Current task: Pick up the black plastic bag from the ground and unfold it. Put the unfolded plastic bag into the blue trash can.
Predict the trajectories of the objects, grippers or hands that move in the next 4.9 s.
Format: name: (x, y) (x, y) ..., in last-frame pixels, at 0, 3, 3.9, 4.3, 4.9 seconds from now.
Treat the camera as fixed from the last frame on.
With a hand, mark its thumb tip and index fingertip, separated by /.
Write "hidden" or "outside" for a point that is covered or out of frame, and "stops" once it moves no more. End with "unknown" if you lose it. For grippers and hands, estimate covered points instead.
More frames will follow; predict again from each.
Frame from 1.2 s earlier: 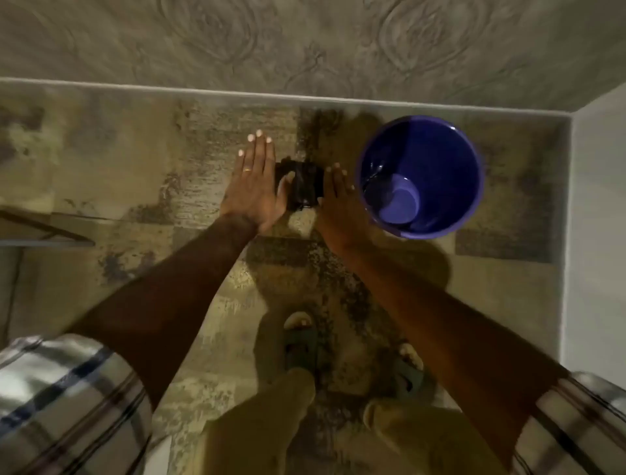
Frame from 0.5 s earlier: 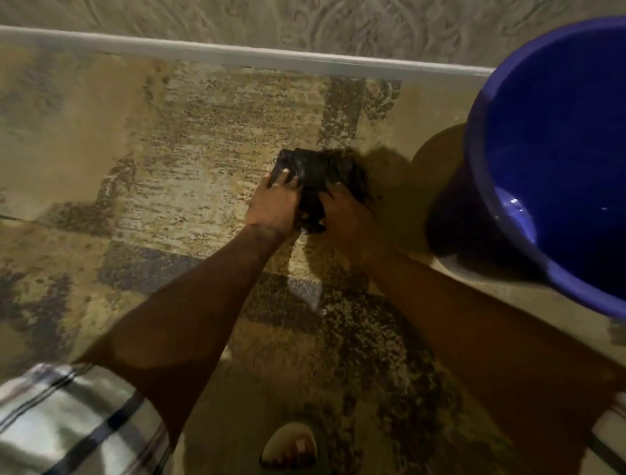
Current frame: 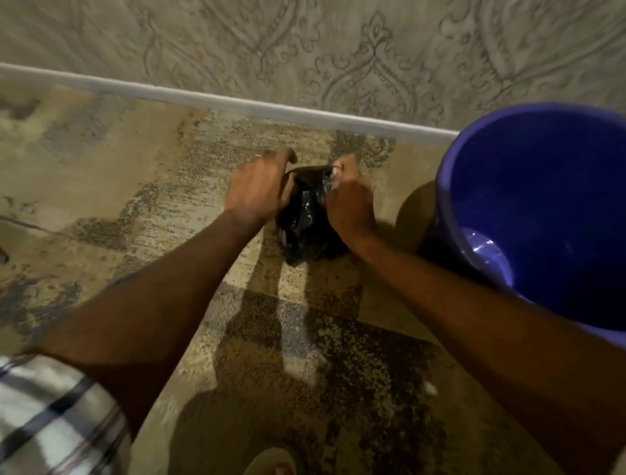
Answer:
black plastic trash bag: (308, 214) (589, 244) (583, 201) (539, 168) (558, 187)
left hand: (291, 173)/(289, 159) (424, 109)/(405, 153) (497, 88)/(456, 109) (455, 60)/(429, 60) (477, 111)/(452, 142)
right hand: (339, 172)/(338, 167) outside outside outside outside

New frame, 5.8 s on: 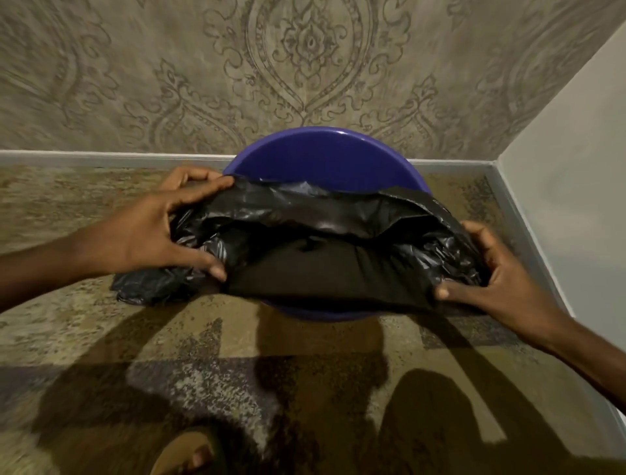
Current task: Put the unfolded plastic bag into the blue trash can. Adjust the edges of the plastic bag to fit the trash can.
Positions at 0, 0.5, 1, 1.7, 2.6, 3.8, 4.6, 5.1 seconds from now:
black plastic trash bag: (328, 245) (342, 264) (325, 207) (316, 210) (312, 221) (314, 211) (313, 225) (309, 223)
left hand: (215, 279)/(239, 185) (200, 341)/(198, 206) (270, 150)/(262, 122) (260, 131)/(263, 132) (219, 161)/(240, 177) (188, 266)/(190, 227) (199, 267)/(210, 247) (200, 295)/(209, 267)
right hand: (441, 291)/(447, 227) (501, 235)/(474, 222) (405, 137)/(402, 154) (392, 147)/(402, 157) (439, 212)/(427, 210) (365, 286)/(360, 299) (317, 333)/(285, 320) (391, 335)/(374, 317)

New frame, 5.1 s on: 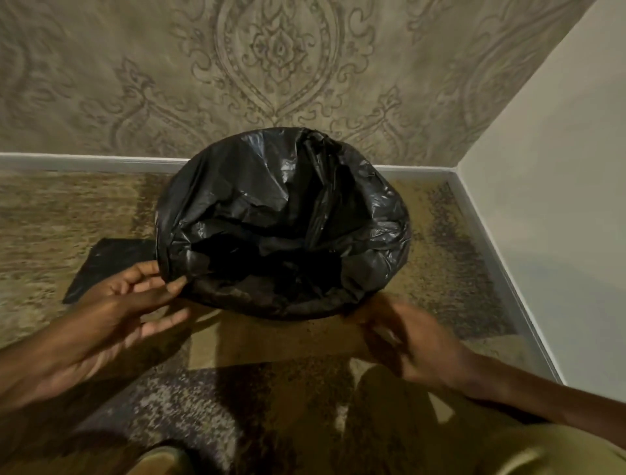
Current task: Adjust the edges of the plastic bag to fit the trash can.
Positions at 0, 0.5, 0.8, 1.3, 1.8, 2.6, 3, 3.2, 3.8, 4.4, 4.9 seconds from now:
black plastic trash bag: (282, 223) (289, 224) (290, 231) (288, 232) (289, 227) (292, 228) (290, 230) (288, 235) (278, 234) (553, 70) (510, 125)
blue plastic trash can: (284, 230) (284, 230) (284, 230) (284, 230) (284, 230) (284, 230) (284, 230) (288, 236) (283, 236) (573, 97) (509, 143)
left hand: (167, 300)/(177, 271) (193, 165)/(204, 174) (182, 195)/(195, 198) (216, 144)/(216, 152) (223, 159)/(207, 144) (253, 265)/(243, 253) (226, 164)/(211, 148) (204, 190)/(202, 178) (180, 190)/(176, 189) outside/(435, 5) (443, 82)/(451, 85)
right hand: (365, 333)/(348, 316) (397, 216)/(395, 211) (382, 243)/(373, 234) (300, 202)/(294, 195) (240, 224)/(244, 235) (289, 282)/(285, 272) (359, 193)/(364, 178) (379, 217)/(372, 206) (391, 232)/(387, 221) outside (610, 144)/(604, 148)

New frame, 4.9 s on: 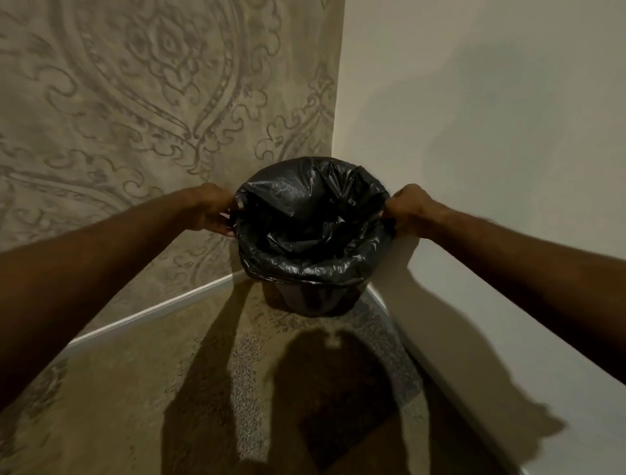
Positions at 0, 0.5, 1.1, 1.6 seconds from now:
black plastic trash bag: (313, 221) (310, 235) stops
left hand: (237, 211)/(242, 214) (248, 220)/(253, 223) (277, 238)/(255, 203) (284, 247)/(270, 205)
right hand: (387, 216)/(389, 216) (376, 236)/(377, 233) (352, 241)/(364, 227) (339, 252)/(350, 224)

